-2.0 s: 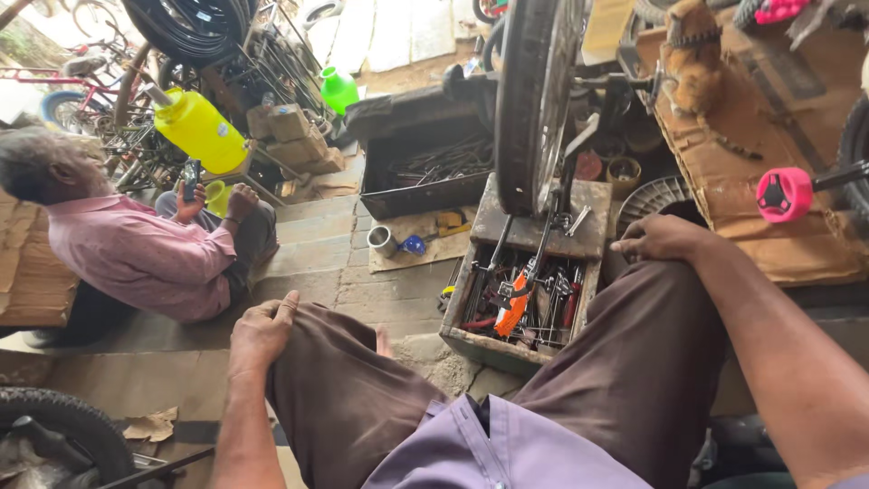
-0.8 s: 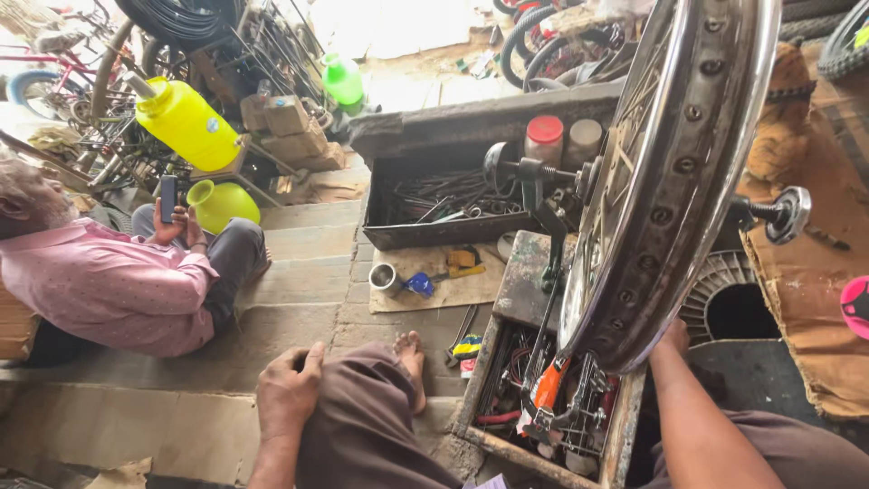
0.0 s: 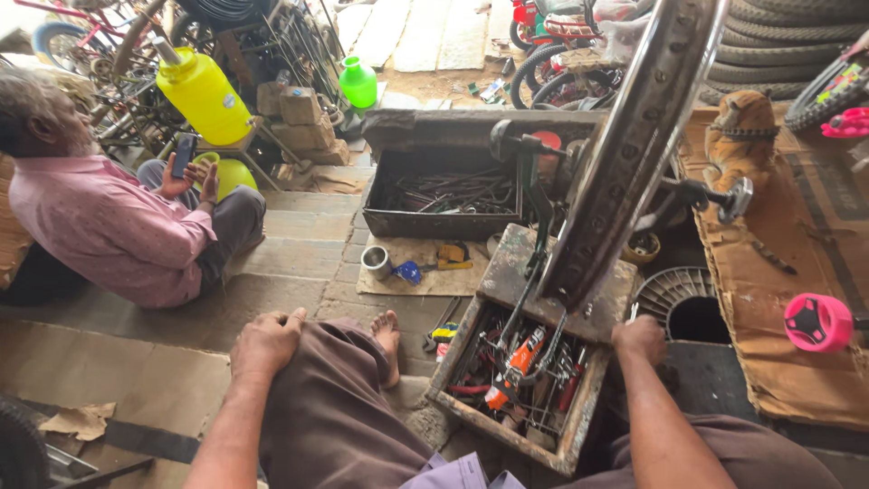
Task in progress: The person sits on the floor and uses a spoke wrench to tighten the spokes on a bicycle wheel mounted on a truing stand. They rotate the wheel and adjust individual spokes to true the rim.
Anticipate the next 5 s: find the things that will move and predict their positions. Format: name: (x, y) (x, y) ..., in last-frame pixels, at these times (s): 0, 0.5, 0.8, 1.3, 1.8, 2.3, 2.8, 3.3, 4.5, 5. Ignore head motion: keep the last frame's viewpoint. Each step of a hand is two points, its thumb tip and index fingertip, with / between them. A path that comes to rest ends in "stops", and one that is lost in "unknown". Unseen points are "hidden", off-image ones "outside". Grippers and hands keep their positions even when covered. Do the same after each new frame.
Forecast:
chrome spoked wheel: (629, 149) (629, 149) (617, 184) (554, 202) (567, 211) (573, 210) (575, 208) (575, 209) (580, 205) (563, 207)
small metal spoke wrench: (633, 315) (641, 260) (615, 284) (607, 280) stops
left hand: (300, 309)/(289, 316) (448, 259)/(443, 251) (645, 167)/(628, 165) (518, 333)/(524, 306) (531, 323)/(527, 300) (561, 306)/(558, 284) (574, 304)/(571, 280) (581, 304)/(571, 279) (584, 282)/(578, 267) (574, 311)/(570, 295)
right hand: (625, 324)/(636, 324) (640, 279)/(646, 267) (616, 302)/(623, 295) (608, 293)/(613, 285) (602, 294)/(604, 287) stops

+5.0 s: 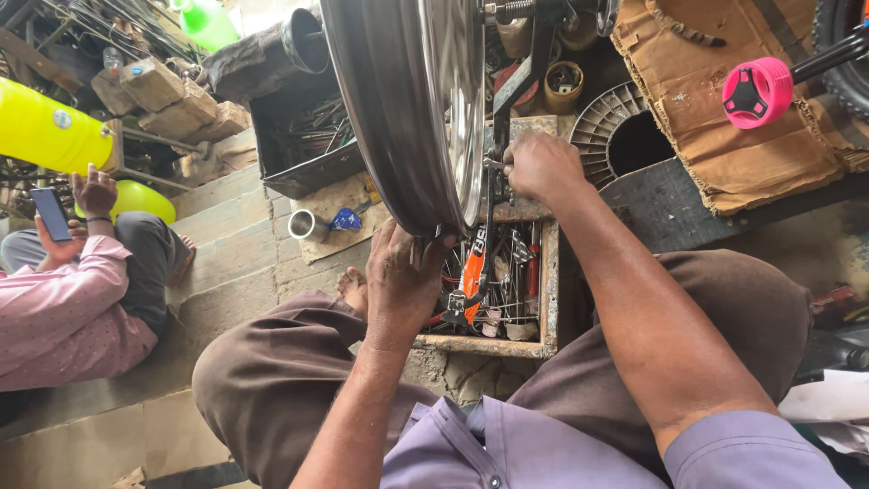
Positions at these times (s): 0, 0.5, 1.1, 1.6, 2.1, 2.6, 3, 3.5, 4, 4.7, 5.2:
chrome spoked wheel: (407, 102) (406, 100) (410, 96) (374, 65) (380, 60) (373, 72) (375, 65) (378, 36) (362, 31) (409, 55) (432, 74)
small metal spoke wrench: (494, 164) (495, 163) (495, 164) (469, 182) (468, 192) (469, 200) (467, 200) (471, 177) (476, 185) (462, 208) (470, 200)
left hand: (448, 236)/(437, 218) (437, 232)/(441, 225) (386, 160)/(390, 162) (396, 216)/(412, 204) (432, 208)/(447, 186) (439, 200)/(453, 193) (436, 216)/(445, 199) (443, 185)/(454, 183) (433, 186)/(445, 180) (447, 200)/(448, 188) (448, 196)/(451, 183)
right hand: (506, 172)/(509, 165) (506, 173)/(510, 168) (507, 172)/(509, 165) (480, 177)/(483, 173) (478, 186)/(474, 199) (493, 129)/(485, 142) (501, 108)/(483, 135) (490, 143)/(480, 147) (495, 156)/(482, 157) (470, 204)/(473, 197) (480, 168)/(480, 173)

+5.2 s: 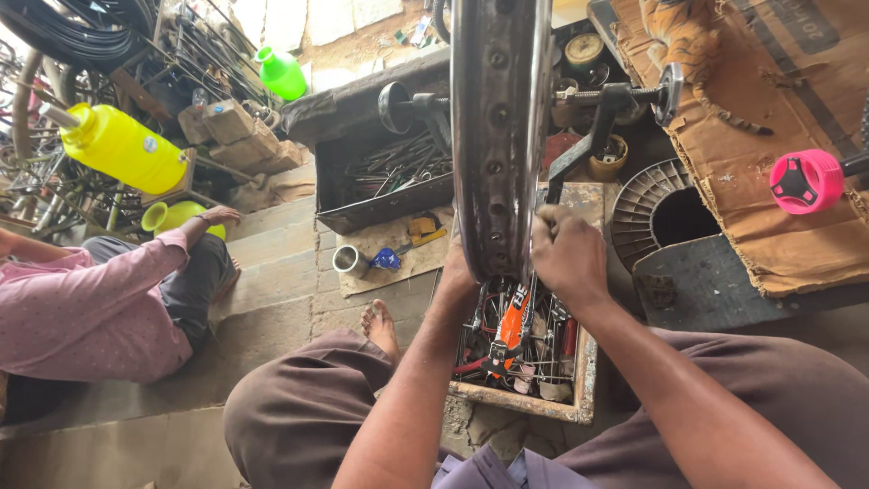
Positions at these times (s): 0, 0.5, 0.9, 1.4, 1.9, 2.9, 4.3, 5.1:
chrome spoked wheel: (500, 129) (514, 142) (498, 143) (486, 141) (478, 140) (502, 140) (482, 151) (438, 114)
small metal spoke wrench: (524, 246) (532, 240) (538, 235) (522, 264) (524, 253) hidden hidden hidden
left hand: (502, 240)/(505, 228) (507, 243)/(518, 243) (500, 245)/(504, 241) (510, 249)/(507, 241) (506, 242)/(502, 237) (509, 253)/(507, 241) (487, 249)/(486, 223) (512, 255)/(512, 236)
right hand: (539, 217)/(536, 221) (549, 185)/(534, 209) (558, 208)/(554, 204) (534, 262)/(527, 259) (533, 245)/(527, 244) (538, 244)/(532, 233) (527, 217)/(551, 200) (531, 197)/(537, 187)

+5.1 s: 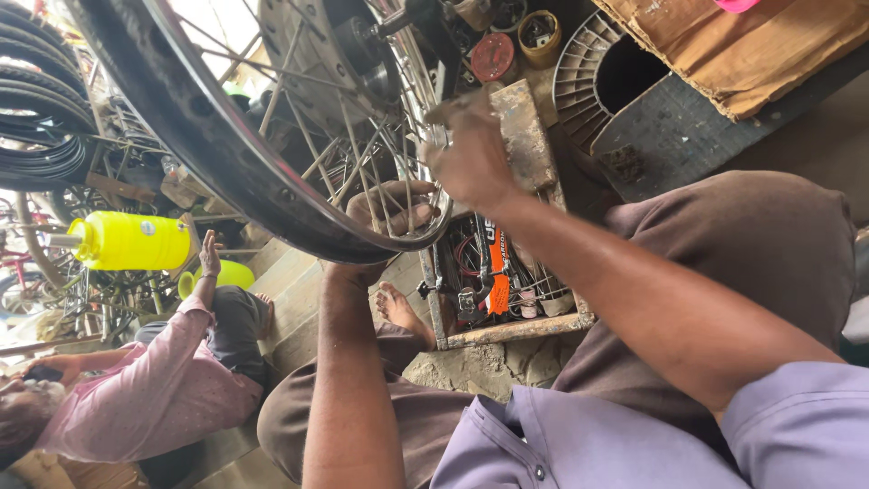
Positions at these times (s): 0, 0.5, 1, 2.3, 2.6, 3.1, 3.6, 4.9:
chrome spoked wheel: (278, 109) (259, 96) (265, 98) (285, 128) (280, 124) (315, 130) (333, 137) (299, 139)
small metal spoke wrench: hidden (435, 198) (423, 200) hidden (444, 169) (442, 209) hidden (431, 191)
left hand: (426, 210)/(427, 188) (409, 197)/(416, 184) (385, 198)/(405, 200) (404, 219)/(418, 215) (402, 215)/(417, 212) (385, 203)/(408, 187) (415, 196)/(408, 169) (368, 202)/(382, 188)
right hand: (424, 141)/(428, 127) (441, 190)/(439, 188) (430, 196)/(430, 195) (415, 145)/(427, 151) (441, 144)/(444, 139) (446, 206)/(445, 205) (452, 176)/(446, 170) (421, 175)/(430, 176)

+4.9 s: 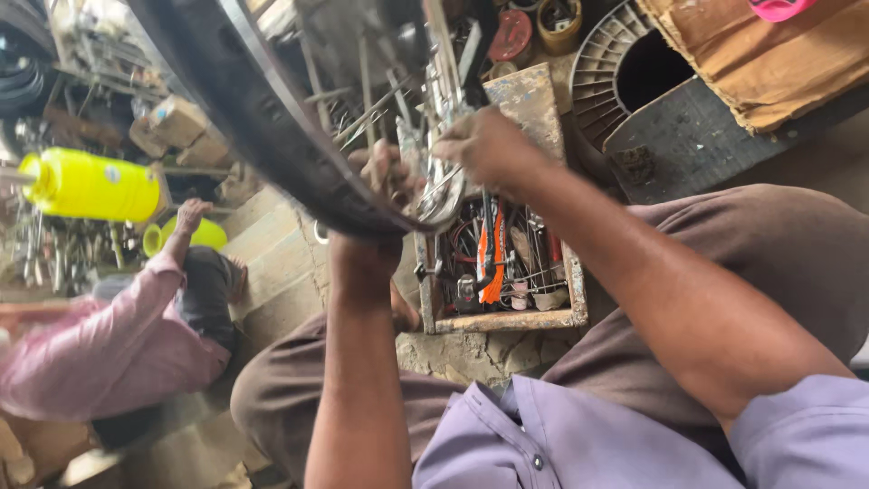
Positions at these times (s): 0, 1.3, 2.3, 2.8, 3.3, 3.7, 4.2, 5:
chrome spoked wheel: (312, 95) (286, 91) (290, 88) (294, 92) (289, 92) (276, 88) (282, 88) (274, 94)
small metal spoke wrench: (441, 166) (446, 170) (446, 182) (449, 183) (450, 186) (445, 180) (438, 171) (440, 175)
left hand: (381, 169)/(395, 157) (369, 169)/(387, 161) (410, 173)/(425, 170) (423, 177)/(430, 173) (416, 180)/(428, 186) (410, 178)/(425, 185) (406, 172)/(423, 172) (400, 188)/(420, 188)
right hand: (433, 148)/(441, 150) (466, 165)/(477, 159) (440, 159)/(450, 166) (449, 152)/(459, 167) (448, 130)/(458, 145) (447, 146)/(454, 153) (444, 123)/(442, 126) (443, 147)/(442, 152)

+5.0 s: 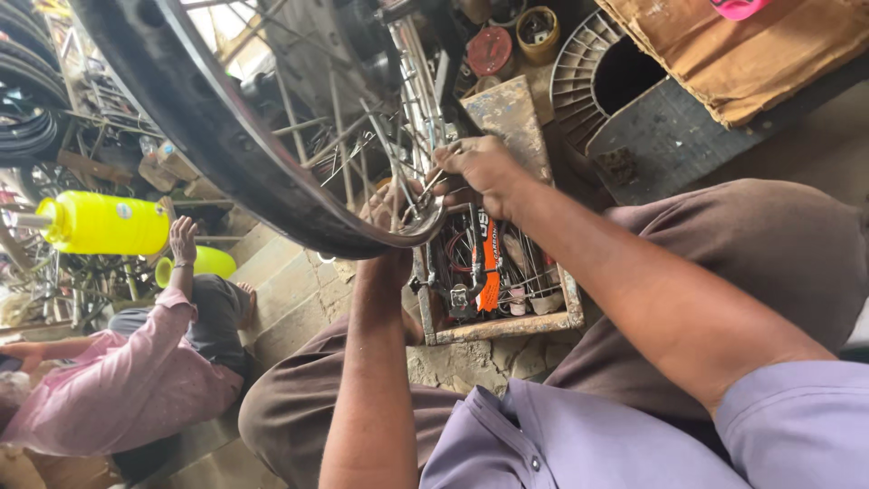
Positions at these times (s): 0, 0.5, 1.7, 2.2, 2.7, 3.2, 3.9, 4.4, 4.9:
chrome spoked wheel: (265, 106) (267, 91) (287, 116) (295, 128) (309, 141) (281, 126) (282, 115) (277, 119) (334, 146)
small metal spoke wrench: (434, 178) hidden (441, 161) (442, 173) (443, 183) (430, 195) (435, 170) hidden hidden
left hand: (394, 193)/(414, 192) (313, 228)/(326, 208) (403, 236)/(412, 220) (409, 237)/(422, 222) (399, 238)/(409, 230) (378, 245)/(393, 240) (386, 241)/(398, 224) (401, 245)/(412, 236) (397, 251)/(396, 238)
right hand: (437, 150)/(436, 156) (413, 165)/(425, 172) (453, 184)/(465, 177) (460, 173)/(444, 162) (440, 119)/(456, 160) (434, 146)/(443, 143) (430, 166)/(439, 162) (432, 195)/(447, 196) (436, 196)/(459, 192)

